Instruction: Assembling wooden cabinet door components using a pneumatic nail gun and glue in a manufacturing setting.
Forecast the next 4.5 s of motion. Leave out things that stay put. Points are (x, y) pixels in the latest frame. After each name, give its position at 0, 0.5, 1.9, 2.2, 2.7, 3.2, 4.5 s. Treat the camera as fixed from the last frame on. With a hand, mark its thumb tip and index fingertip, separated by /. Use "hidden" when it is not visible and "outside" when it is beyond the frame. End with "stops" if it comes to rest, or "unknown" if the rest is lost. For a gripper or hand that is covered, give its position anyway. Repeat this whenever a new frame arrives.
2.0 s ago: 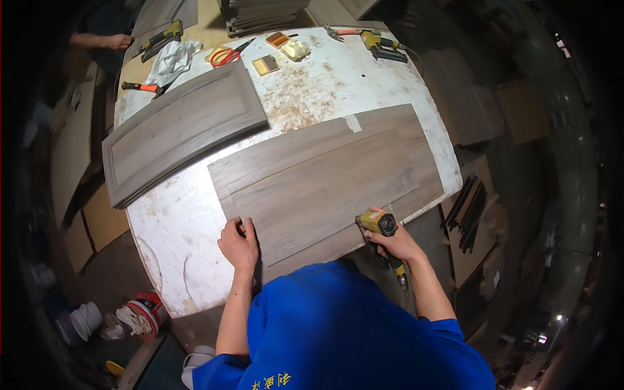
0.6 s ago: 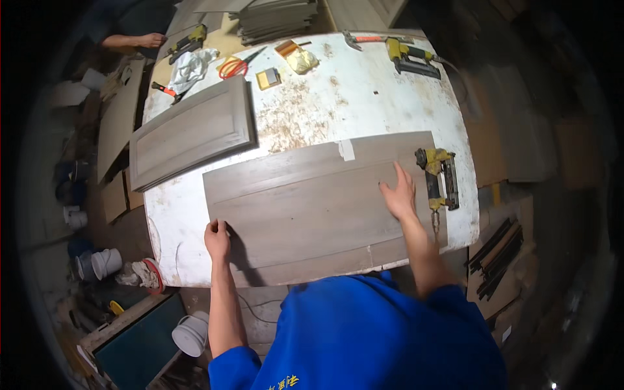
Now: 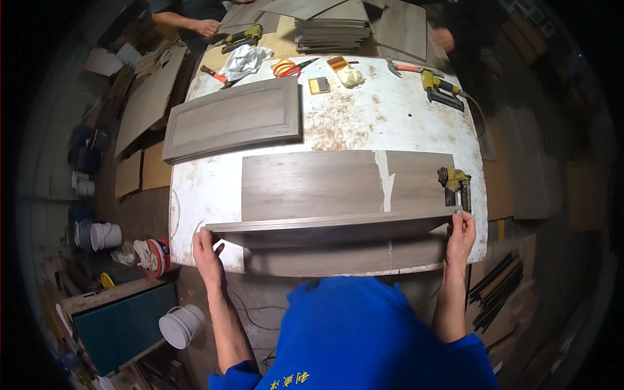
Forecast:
gray framed cabinet door: (331, 230) (325, 247) (348, 236) (344, 233) (330, 206) (276, 156) (214, 113)
left hand: (201, 229)/(214, 234) (207, 243)/(211, 253) (193, 230)/(198, 234) (187, 236)/(191, 238) (230, 220)/(239, 222) (195, 177)/(205, 173) (180, 163)/(169, 141)
right hand: (456, 212)/(454, 211) (466, 229)/(462, 236) (457, 221)/(444, 206) (447, 222)/(429, 209) (440, 205)/(429, 198) (408, 156)/(398, 156) (303, 143)/(305, 110)

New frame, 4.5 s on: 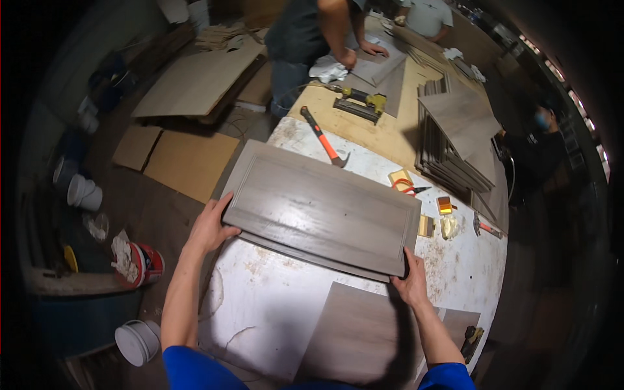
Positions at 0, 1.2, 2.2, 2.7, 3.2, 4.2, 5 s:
gray framed cabinet door: (322, 208) (334, 217) stops
flat gray wood panel: (463, 119) (463, 119) (463, 119) (453, 141) (413, 278) (382, 349) (375, 333)
left hand: (237, 234)/(231, 193) (361, 320)/(362, 300) (357, 320)/(360, 303) (362, 319)/(365, 302) (351, 320)/(353, 298) (303, 342)/(296, 320) (315, 337)/(296, 316)
right hand: (391, 280)/(407, 248) (456, 173)/(435, 174) (438, 176)/(417, 171) (447, 191)/(443, 185) (413, 322)/(407, 310) (412, 371)/(429, 364) (458, 343)/(471, 334)

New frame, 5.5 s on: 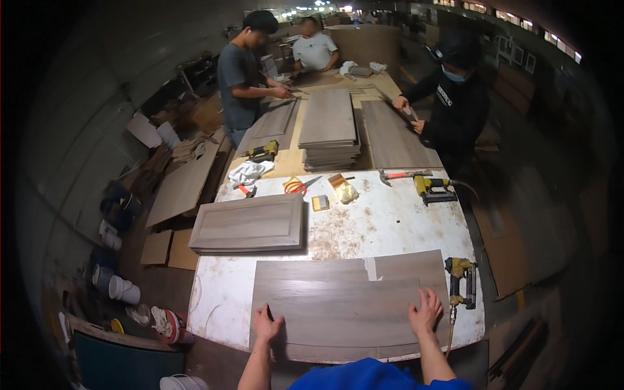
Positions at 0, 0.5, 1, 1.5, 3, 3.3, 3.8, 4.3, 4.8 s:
right hand: (413, 307)/(421, 291) (409, 327)/(425, 312) (421, 331)/(437, 324) stops

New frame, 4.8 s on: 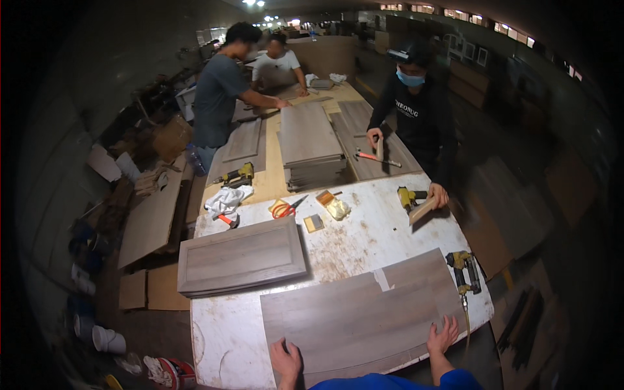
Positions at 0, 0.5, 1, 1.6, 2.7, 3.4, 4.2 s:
left hand: (292, 345)/(284, 340) (288, 344)/(281, 340) (288, 344)/(280, 341) (283, 319)/(277, 312) (258, 239)/(260, 237) (266, 260)/(267, 258) (201, 219)/(217, 215)
right hand: (434, 327)/(446, 317) (432, 328)/(446, 317) (432, 330)/(444, 318) (442, 324)/(453, 314) (363, 269)/(365, 255) (345, 311)/(345, 298) (351, 318)/(350, 306)

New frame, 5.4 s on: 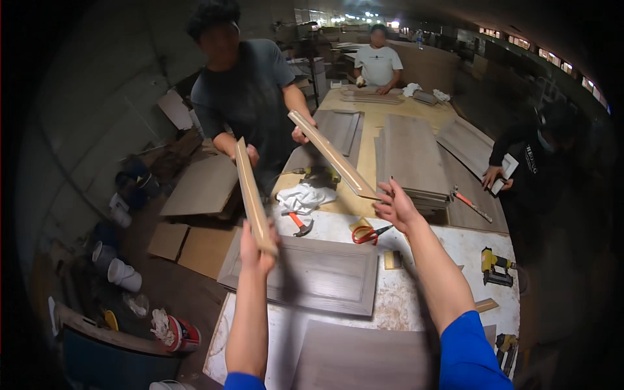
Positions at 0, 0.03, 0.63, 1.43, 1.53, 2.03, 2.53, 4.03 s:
long mitered wood trim strip: (253, 198) (248, 206) (237, 368) stops
long mitered wood trim strip: (331, 156) (331, 156) (332, 213) (285, 364) (290, 363) (410, 332) (396, 372) outside
pale yellow glue bag: (420, 252) (420, 252) (420, 252) (420, 252) (420, 252) (420, 252) (420, 252) (432, 375)
left hand: (239, 218)/(264, 220) (240, 232)/(263, 236) outside outside (271, 388)/(272, 382) (377, 379)/(369, 355) (366, 385)/(372, 367) outside
right hand: (391, 181)/(375, 188) (386, 177)/(369, 186) (376, 234)/(355, 249) outside outside/(321, 389) outside/(359, 385) (434, 308)/(437, 298) (424, 380)/(433, 358)

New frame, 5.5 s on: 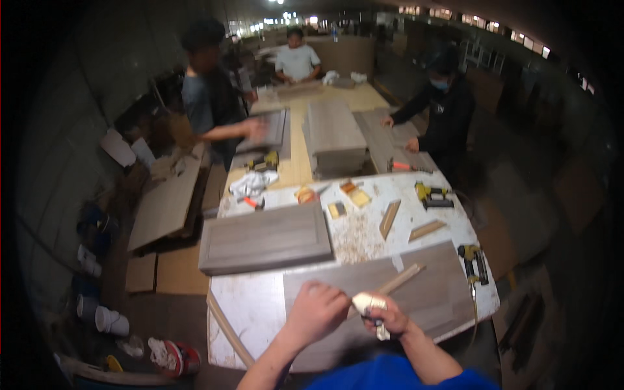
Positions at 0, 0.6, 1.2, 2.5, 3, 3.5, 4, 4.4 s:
pale yellow glue bag: (370, 308) (371, 313) (374, 310) (326, 322) (357, 309) (395, 290) (423, 272) (425, 273)
left hand: (343, 308)/(345, 304) (342, 310)/(345, 309) (354, 315)/(343, 297) outside outside outside outside outside
right hand: (366, 311)/(356, 300) (374, 307)/(355, 305) (379, 310)/(360, 297) (319, 323)/(324, 319) (349, 308)/(355, 307) (388, 289)/(392, 289) (418, 269)/(421, 269) (420, 271)/(425, 272)

